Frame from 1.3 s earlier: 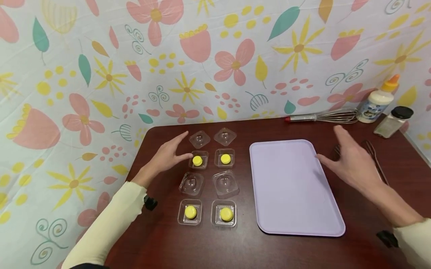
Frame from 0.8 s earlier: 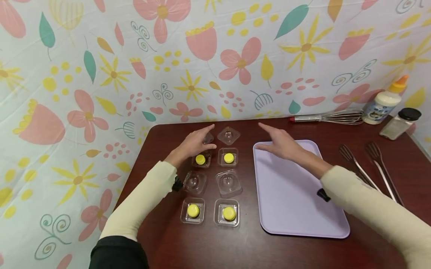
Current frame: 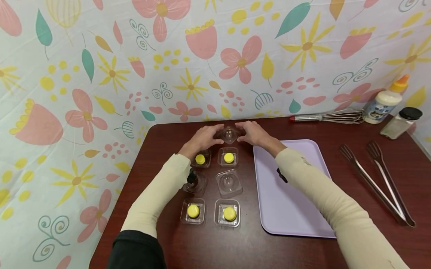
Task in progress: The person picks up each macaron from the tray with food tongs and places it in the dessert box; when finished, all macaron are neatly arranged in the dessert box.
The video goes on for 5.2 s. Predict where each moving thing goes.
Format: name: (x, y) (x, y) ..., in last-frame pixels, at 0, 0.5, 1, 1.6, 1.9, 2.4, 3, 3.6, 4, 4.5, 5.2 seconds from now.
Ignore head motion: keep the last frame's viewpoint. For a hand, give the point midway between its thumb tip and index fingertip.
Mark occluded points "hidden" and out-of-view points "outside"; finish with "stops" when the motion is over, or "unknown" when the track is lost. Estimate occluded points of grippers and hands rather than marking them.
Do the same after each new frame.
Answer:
clear plastic dome lid: (229, 134) (230, 133) (228, 129) (227, 133) (226, 135) (225, 137) (225, 138) (227, 141) (229, 141) (228, 146) (228, 154)
left hand: (231, 134) (233, 133) (231, 129) (229, 133) (226, 135) (224, 139) (224, 143) (225, 144) (229, 143) (230, 146) (231, 153)
right hand: (244, 132) (243, 131) (242, 128) (240, 133) (241, 135) (241, 141) (239, 138) (239, 142) (240, 142) (240, 146) (239, 154)

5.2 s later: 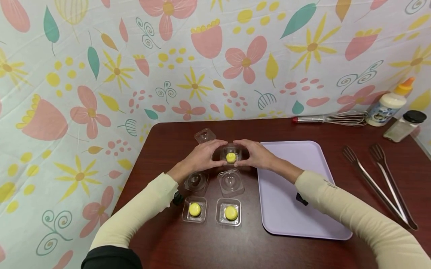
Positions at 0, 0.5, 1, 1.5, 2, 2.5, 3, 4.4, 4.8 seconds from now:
left hand: (234, 153) (234, 155) (234, 156) (234, 156) (232, 152) (220, 145) (208, 135) (209, 134) (209, 131)
right hand: (241, 153) (240, 155) (240, 156) (241, 156) (242, 153) (241, 148) (228, 140) (220, 133) (221, 131)

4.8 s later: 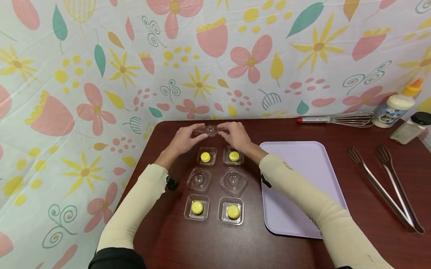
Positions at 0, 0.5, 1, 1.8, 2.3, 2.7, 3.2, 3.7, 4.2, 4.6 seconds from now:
clear plastic dome lid: (211, 130) (209, 129) (207, 129) (208, 138) (208, 139) (207, 144) (207, 149) (207, 151) (206, 154) (206, 155)
left hand: (213, 130) (209, 130) (205, 132) (207, 138) (207, 133) (209, 143) (209, 149) (211, 151) stops
right hand: (224, 130) (224, 132) (222, 132) (221, 137) (221, 140) (219, 144) (218, 149) (217, 150) (218, 154) (217, 155)

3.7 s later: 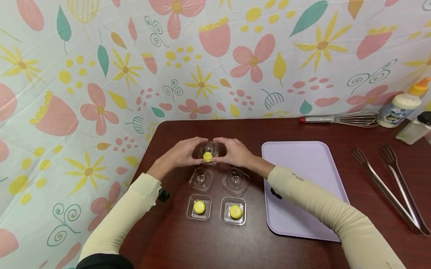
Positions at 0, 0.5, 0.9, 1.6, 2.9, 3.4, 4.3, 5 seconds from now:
left hand: (213, 150) (214, 153) (214, 154) (215, 154) (224, 151) (231, 170) (236, 180) (236, 179)
right hand: (219, 150) (220, 154) (220, 155) (220, 155) (242, 153) (253, 172) (252, 179) (251, 177)

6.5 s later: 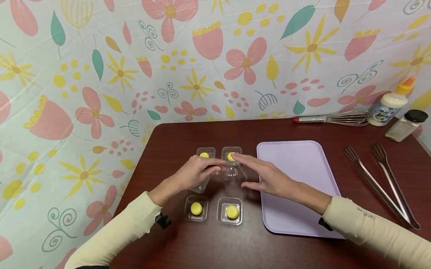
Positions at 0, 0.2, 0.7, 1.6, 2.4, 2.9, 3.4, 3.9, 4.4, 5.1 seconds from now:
clear plastic dome lid: (233, 173) (233, 175) (234, 172) (233, 174) (231, 198) (230, 209) stops
left hand: (231, 168) (231, 168) (234, 170) (234, 175) (233, 197) (233, 210) (233, 212) (234, 212) stops
right hand: (245, 172) (244, 173) (247, 171) (246, 175) (243, 195) (241, 208) stops

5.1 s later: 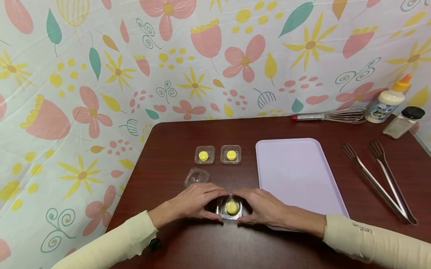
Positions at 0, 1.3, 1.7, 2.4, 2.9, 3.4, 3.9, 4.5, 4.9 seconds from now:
left hand: (233, 207) (205, 172) (196, 175) (199, 178) (199, 178) (200, 178) (198, 176) (199, 172) (199, 169)
right hand: (241, 208) (226, 177) (215, 176) (210, 175) (210, 175) (208, 176) (205, 174) stops

